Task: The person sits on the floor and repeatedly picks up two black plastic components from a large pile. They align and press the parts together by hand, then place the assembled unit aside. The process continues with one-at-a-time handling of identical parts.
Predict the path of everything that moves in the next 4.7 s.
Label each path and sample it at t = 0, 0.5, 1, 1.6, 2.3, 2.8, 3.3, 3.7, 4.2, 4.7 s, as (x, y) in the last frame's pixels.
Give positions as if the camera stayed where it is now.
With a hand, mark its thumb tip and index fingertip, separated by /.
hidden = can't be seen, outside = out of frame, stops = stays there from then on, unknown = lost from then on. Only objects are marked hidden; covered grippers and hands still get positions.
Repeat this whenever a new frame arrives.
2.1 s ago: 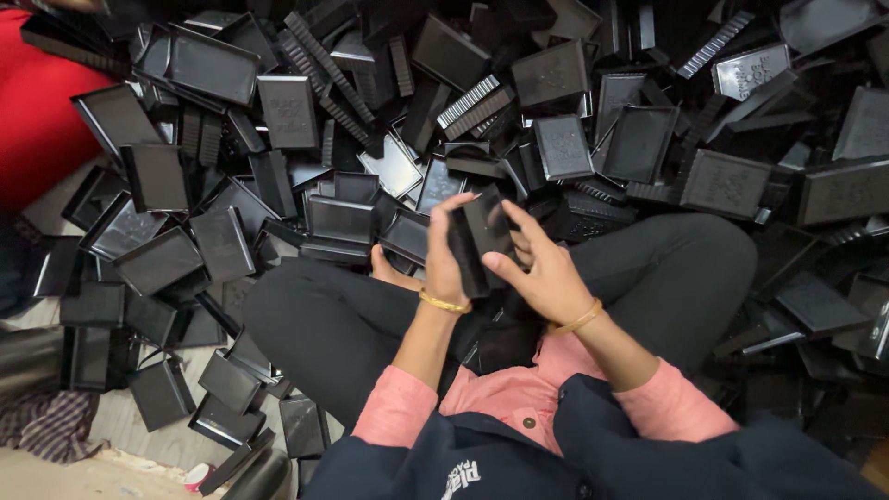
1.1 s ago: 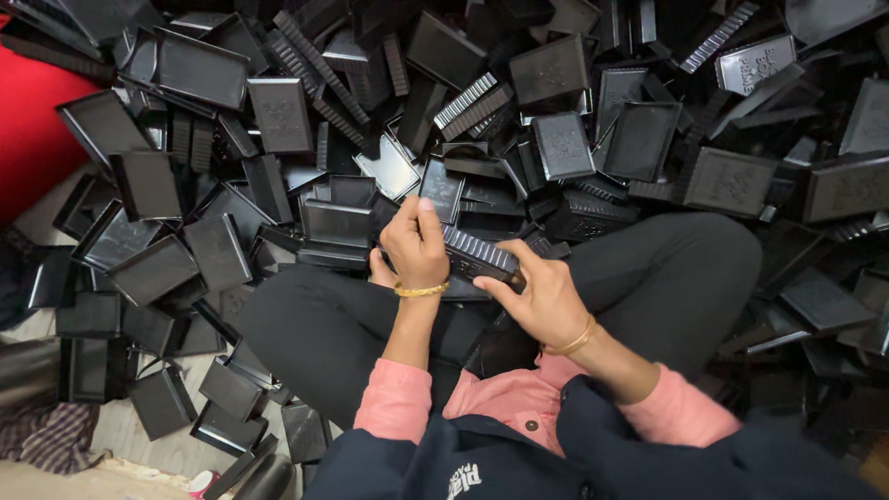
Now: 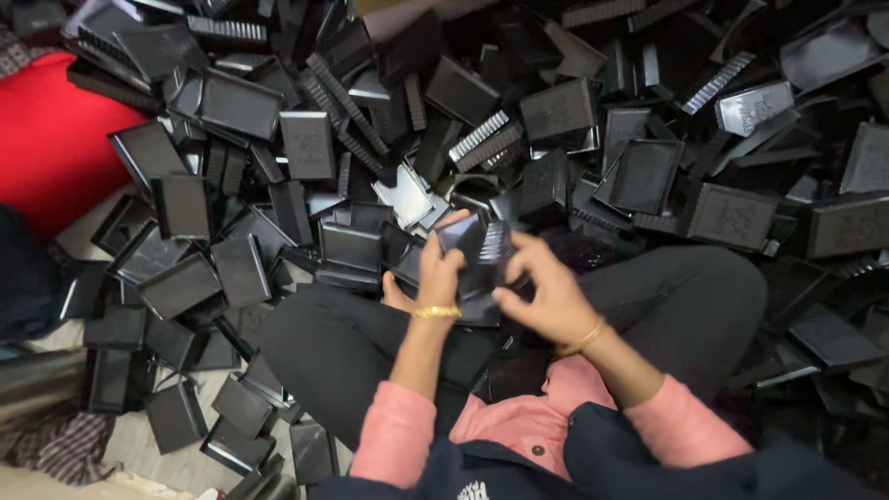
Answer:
black plastic tray: (463, 250) (404, 272) (480, 275) (486, 323) (502, 46) hidden hidden hidden hidden hidden
black plastic lid: hidden (483, 210) (499, 264) (493, 319) (509, 41) hidden hidden hidden hidden hidden
black plastic tray: hidden hidden hidden hidden hidden (463, 202) (400, 271) (405, 286) (457, 276) (463, 282)
black plastic lid: hidden hidden hidden hidden hidden hidden hidden (463, 233) (492, 261) (471, 273)
left hand: (461, 253)/(457, 210) (349, 252)/(385, 225) (448, 239)/(483, 226) (460, 245)/(486, 270) (480, 233)/(489, 229) (452, 226)/(449, 192) (345, 250)/(383, 223) (358, 261)/(386, 239) (416, 241)/(454, 229) (428, 235)/(447, 246)
right hand: (499, 289)/(518, 266) (510, 226)/(495, 191) (504, 273)/(516, 220) (497, 311)/(478, 296) (552, 94)/(552, 94) (513, 295)/(519, 271) (490, 259)/(493, 224) (483, 256)/(477, 226) (486, 304)/(501, 246) (503, 298)/(495, 275)

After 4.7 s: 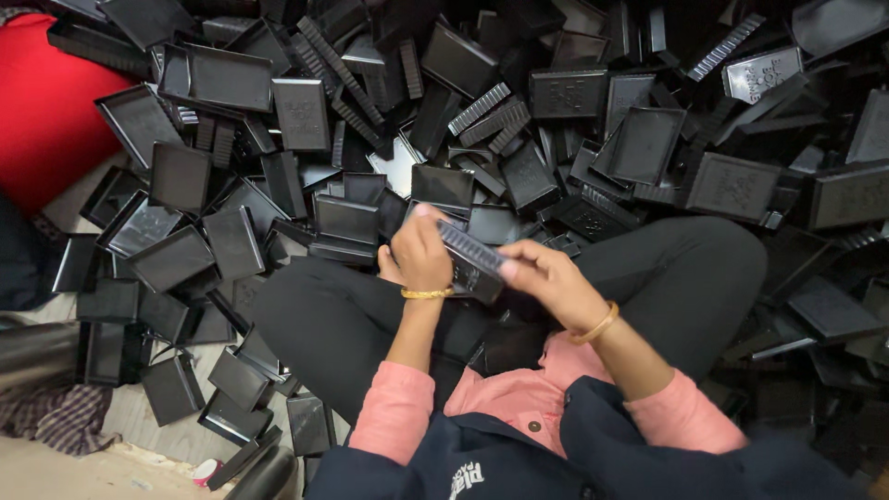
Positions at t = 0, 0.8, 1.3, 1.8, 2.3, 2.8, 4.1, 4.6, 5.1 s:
black plastic tray: hidden (434, 138) (416, 210) (463, 230) (459, 249) hidden hidden hidden hidden
black plastic lid: hidden hidden (524, 190) (484, 224) (463, 240) hidden hidden hidden hidden
black plastic tray: hidden hidden hidden hidden hidden (466, 245) (446, 231) (468, 241) (452, 252)
black plastic lid: hidden hidden hidden hidden hidden hidden (477, 235) (476, 236) (457, 245)
left hand: (424, 210)/(444, 222) (452, 169)/(456, 158) (404, 210)/(395, 165) (428, 194)/(462, 174) (395, 193)/(426, 220) (465, 221)/(448, 180) (400, 205)/(445, 180) (420, 209)/(463, 189) (411, 203)/(417, 221)
right hand: (500, 274)/(493, 252) (482, 258)/(489, 234) (523, 242)/(542, 191) (490, 261)/(496, 222) (484, 271)/(501, 242) (522, 142)/(511, 128) (485, 266)/(495, 209) (478, 275)/(494, 218) (476, 269)/(499, 260)

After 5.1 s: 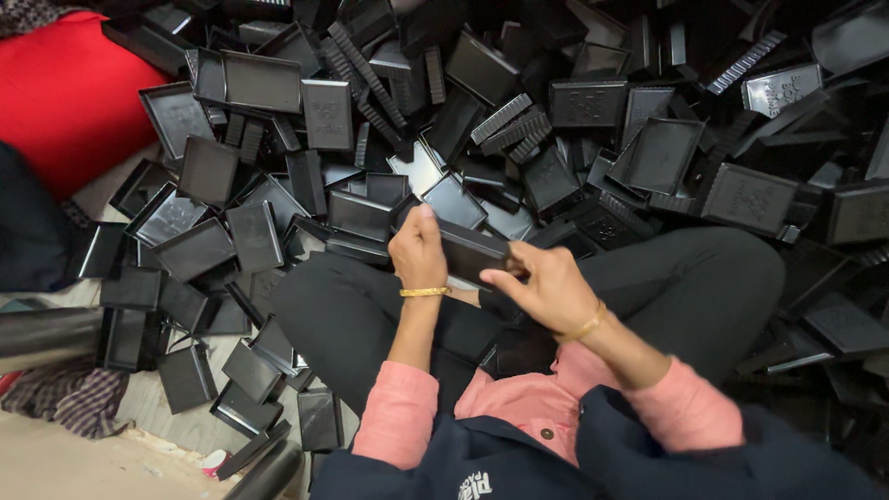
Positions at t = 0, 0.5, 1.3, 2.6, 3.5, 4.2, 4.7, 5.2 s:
black plastic tray: (454, 203) (458, 196) (468, 259) (488, 273) hidden hidden hidden hidden
black plastic lid: hidden hidden (507, 250) (494, 264) hidden hidden hidden hidden
black plastic tray: hidden hidden hidden hidden (339, 121) (468, 256) (474, 251) (475, 254)
black plastic lid: hidden hidden hidden hidden (492, 209) (493, 241) (491, 244) (485, 250)
left hand: (427, 206)/(432, 224) (473, 234)/(473, 231) (434, 213)/(475, 196) (475, 227)/(458, 245) (420, 119)/(385, 89) (446, 210)/(458, 208) (431, 198)/(472, 190) (434, 194)/(474, 201)
right hand: (488, 273)/(511, 265) (514, 254)/(506, 244) (526, 243)/(527, 202) (503, 287)/(508, 267) (485, 229)/(505, 205) (493, 277)/(505, 225) (497, 284)/(500, 239) (504, 289)/(497, 247)

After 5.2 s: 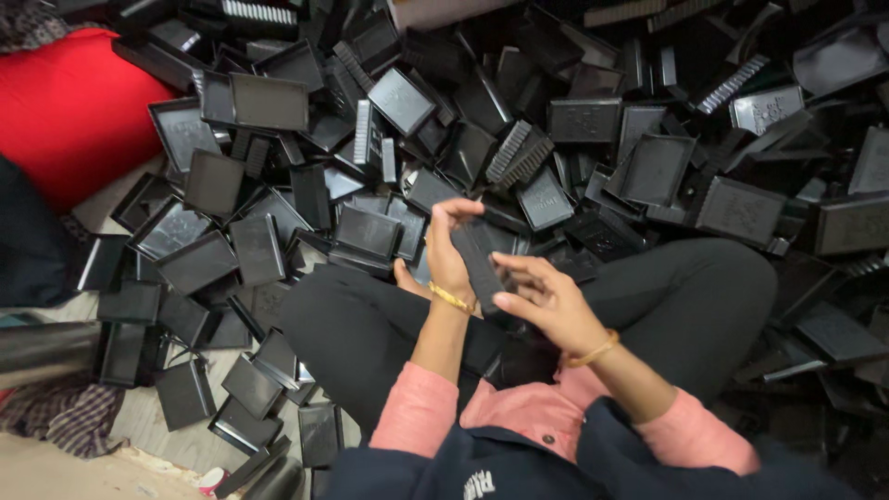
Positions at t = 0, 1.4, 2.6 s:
black plastic tray: hidden (444, 217) (466, 252)
black plastic lid: hidden (525, 175) (472, 242)
left hand: (435, 207)/(474, 214) (416, 191)/(431, 172) (433, 196)/(454, 210)
right hand: (504, 300)/(497, 260) (534, 195)/(541, 151) (490, 263)/(482, 261)

